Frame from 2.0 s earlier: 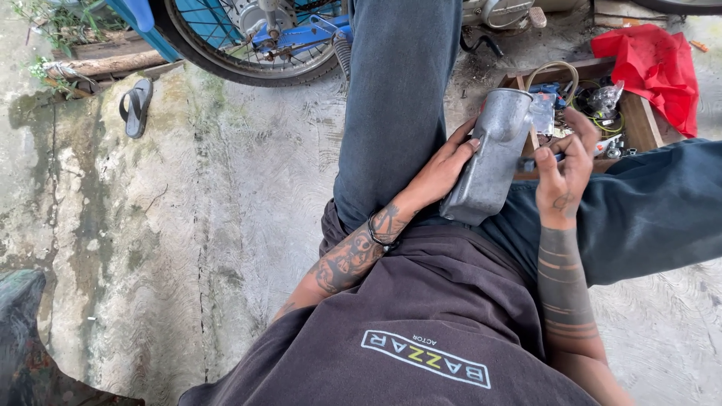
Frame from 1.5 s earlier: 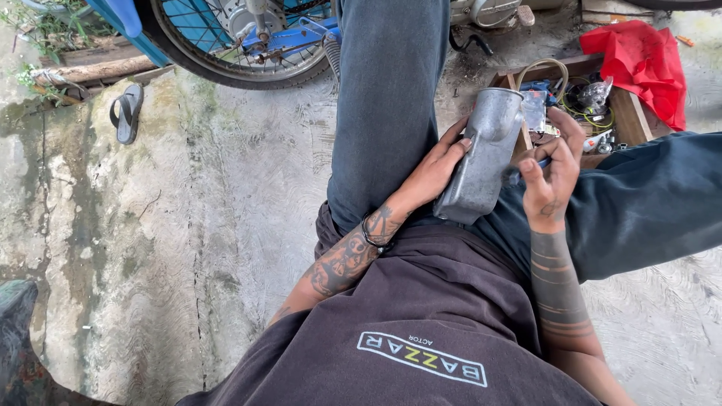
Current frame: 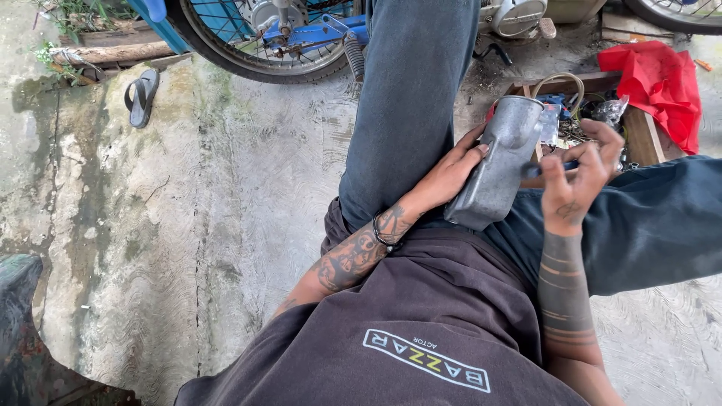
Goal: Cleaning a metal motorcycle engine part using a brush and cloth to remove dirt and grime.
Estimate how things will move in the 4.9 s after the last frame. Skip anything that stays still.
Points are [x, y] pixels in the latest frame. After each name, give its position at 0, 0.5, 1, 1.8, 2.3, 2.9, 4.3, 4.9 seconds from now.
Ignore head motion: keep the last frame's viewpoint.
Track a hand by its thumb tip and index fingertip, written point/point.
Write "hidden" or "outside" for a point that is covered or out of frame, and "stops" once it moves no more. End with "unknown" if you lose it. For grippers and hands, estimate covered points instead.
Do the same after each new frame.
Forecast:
blue-handled cleaning brush: [558, 171] [563, 175] [566, 167] [575, 165] [565, 177] [578, 169] [577, 166] [563, 167]
right hand: [549, 160]/[560, 164] [546, 166]/[554, 175] [555, 157]/[562, 166] [560, 148]/[570, 164] [550, 167]/[550, 174] [567, 153]/[568, 168] [563, 151]/[568, 166] [548, 156]/[557, 165]

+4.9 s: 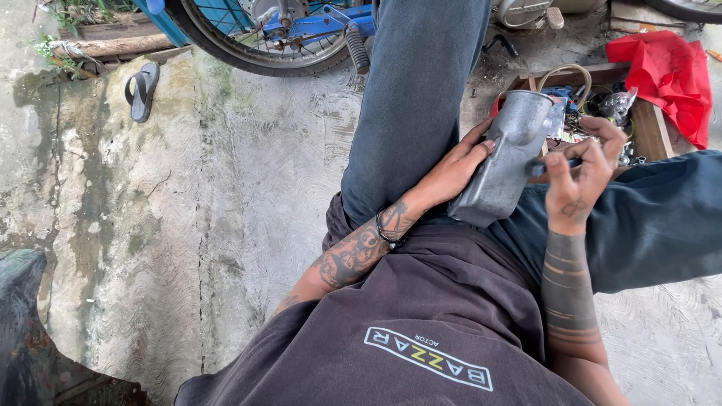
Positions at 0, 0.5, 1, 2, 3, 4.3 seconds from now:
blue-handled cleaning brush: [569, 164] [586, 164] [562, 170] [573, 164] [610, 106] [577, 140]
right hand: [554, 153]/[562, 162] [575, 148]/[579, 162] [543, 164]/[553, 171] [542, 158]/[567, 159] [569, 99]/[624, 99] [542, 147]/[573, 135]

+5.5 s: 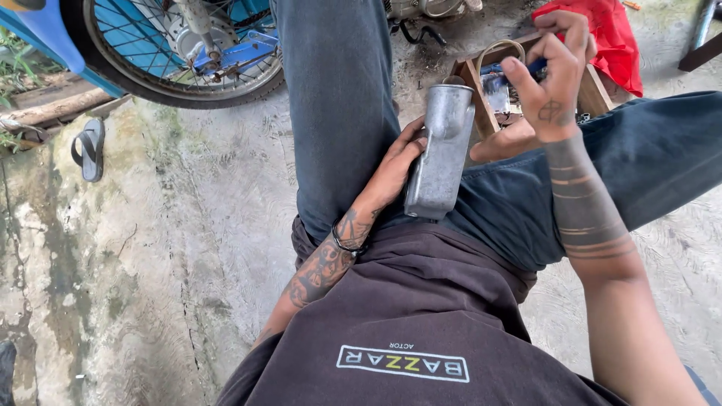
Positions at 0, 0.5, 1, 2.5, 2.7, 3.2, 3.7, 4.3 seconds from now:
blue-handled cleaning brush: [537, 68] [502, 94] [508, 87] [523, 91] [531, 93] [519, 100] [500, 116] hidden
left hand: [424, 138]/[433, 115] [420, 150]/[441, 122] [415, 146]/[440, 135] [418, 141]/[433, 121] [422, 142]/[431, 118] [419, 148]/[428, 118] [418, 145]/[417, 109] [436, 143]/[420, 107]
right hand: [506, 62]/[530, 66] [492, 90]/[497, 97] [494, 71]/[504, 85] [493, 90]/[522, 90] [491, 92]/[531, 95] [486, 101]/[515, 96] [466, 114]/[495, 113] [463, 116]/[462, 117]

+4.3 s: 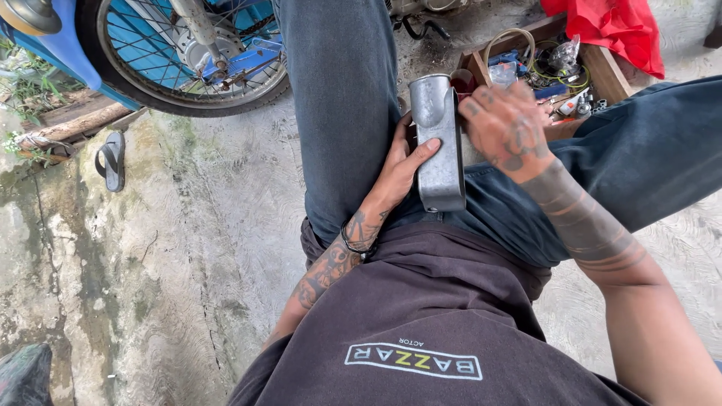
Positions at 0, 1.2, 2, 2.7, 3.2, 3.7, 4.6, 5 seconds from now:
gray metal engine housing: [437, 143] [435, 143] [429, 150] [427, 148] [427, 148] [425, 151] stops
blue-handled cleaning brush: hidden [539, 110] [515, 113] [475, 162] [463, 177] [457, 189] [509, 205] [514, 190]
left hand: [437, 141]/[421, 106] [430, 141]/[424, 107] [415, 140]/[412, 105] [410, 146]/[405, 106] [425, 154]/[401, 105] [436, 164]/[401, 106] [431, 169]/[392, 112] [436, 184]/[400, 115]
right hand: [465, 112]/[464, 113] [465, 124]/[463, 115] [487, 118]/[488, 112] [464, 160]/[459, 159] [458, 175]/[460, 170] [457, 185]/[455, 182] [451, 188]/[449, 188] [453, 177]/[450, 173]

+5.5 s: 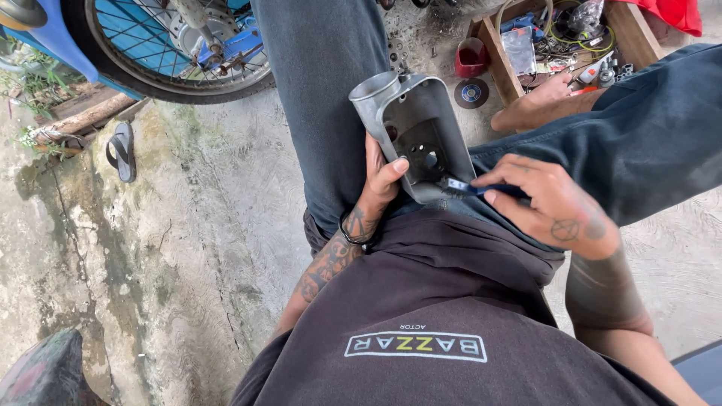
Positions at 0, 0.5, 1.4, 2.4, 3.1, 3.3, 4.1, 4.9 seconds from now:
gray metal engine housing: [415, 138] [431, 140] [431, 139] [435, 148] [425, 128] [433, 131] [428, 132] [424, 137]
blue-handled cleaning brush: [499, 189] [452, 178] [431, 186] [493, 126] hidden hidden hidden [506, 110]
left hand: [404, 159]/[392, 108] [429, 171]/[395, 98] [421, 151]/[398, 91] [404, 140]/[431, 115] [416, 126]/[417, 95] [425, 132]/[418, 95] [418, 129]/[412, 92] [396, 126]/[404, 92]
right hand: [487, 188]/[473, 180] [452, 182]/[453, 181] [428, 193]/[422, 177] [469, 119]/[439, 123] [438, 138]/[433, 133] [444, 128]/[430, 122] [438, 145]/[432, 136] [504, 95]/[495, 82]

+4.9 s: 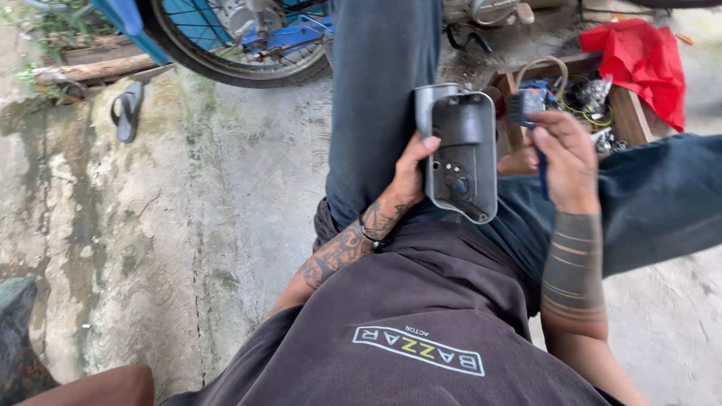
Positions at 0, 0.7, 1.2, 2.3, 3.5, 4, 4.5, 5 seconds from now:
gray metal engine housing: [458, 152] [475, 130] [475, 105] [431, 115] [466, 140] [469, 150] stops
blue-handled cleaning brush: [536, 144] [494, 163] [505, 142] [496, 116] [522, 136] [495, 146] [523, 132] [510, 150]
left hand: [438, 136]/[447, 110] [445, 118]/[440, 67] [456, 128]/[445, 73] [405, 127]/[428, 94] [448, 128]/[466, 116] [458, 116]/[474, 116] [459, 122]/[474, 118] [452, 126]/[478, 129]
right hand: [537, 130]/[530, 118] [525, 146]/[486, 142] [430, 171]/[473, 114] [502, 111]/[490, 126] [504, 133]/[512, 138] [493, 139]/[499, 145] [509, 124]/[514, 134] [499, 141]/[505, 148]

